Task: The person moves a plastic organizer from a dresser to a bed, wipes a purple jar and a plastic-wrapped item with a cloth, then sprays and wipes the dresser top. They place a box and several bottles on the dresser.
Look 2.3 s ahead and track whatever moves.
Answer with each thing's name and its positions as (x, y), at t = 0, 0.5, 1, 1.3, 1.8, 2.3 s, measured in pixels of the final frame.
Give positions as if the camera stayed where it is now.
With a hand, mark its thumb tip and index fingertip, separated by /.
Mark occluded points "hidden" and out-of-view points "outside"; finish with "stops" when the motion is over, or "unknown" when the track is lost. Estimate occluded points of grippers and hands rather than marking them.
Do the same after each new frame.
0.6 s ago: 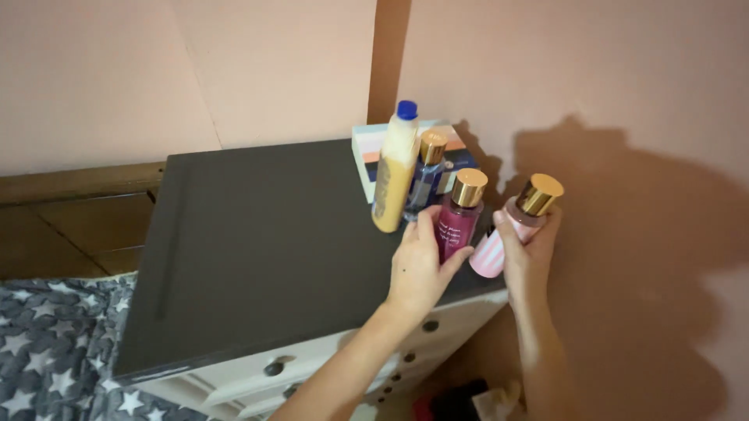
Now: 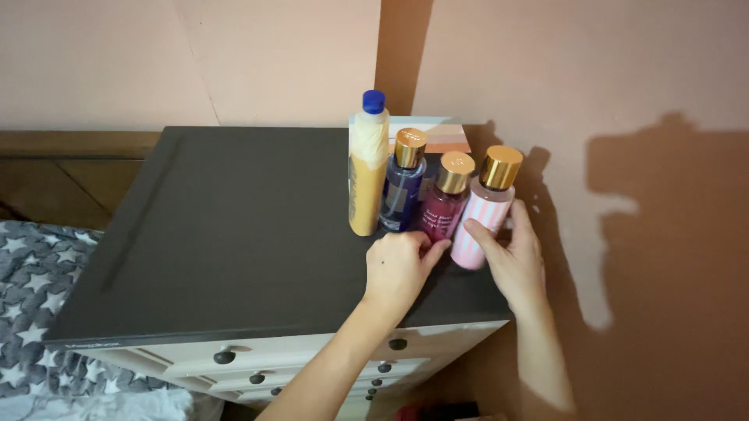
pink and white striped bottle with gold cap: (483, 213) (479, 188) (478, 179) (477, 177) stops
magenta mist bottle with gold cap: (442, 205) (439, 186) stops
left hand: (448, 244)/(426, 256) (440, 222)/(425, 237) (392, 234)/(338, 187) (388, 221)/(349, 183) (382, 226)/(349, 185) (375, 226)/(341, 186)
right hand: (469, 223)/(486, 206) (461, 214)/(480, 189) (437, 226)/(476, 182) (437, 218)/(482, 181) (440, 225)/(485, 184) (447, 214)/(478, 185)

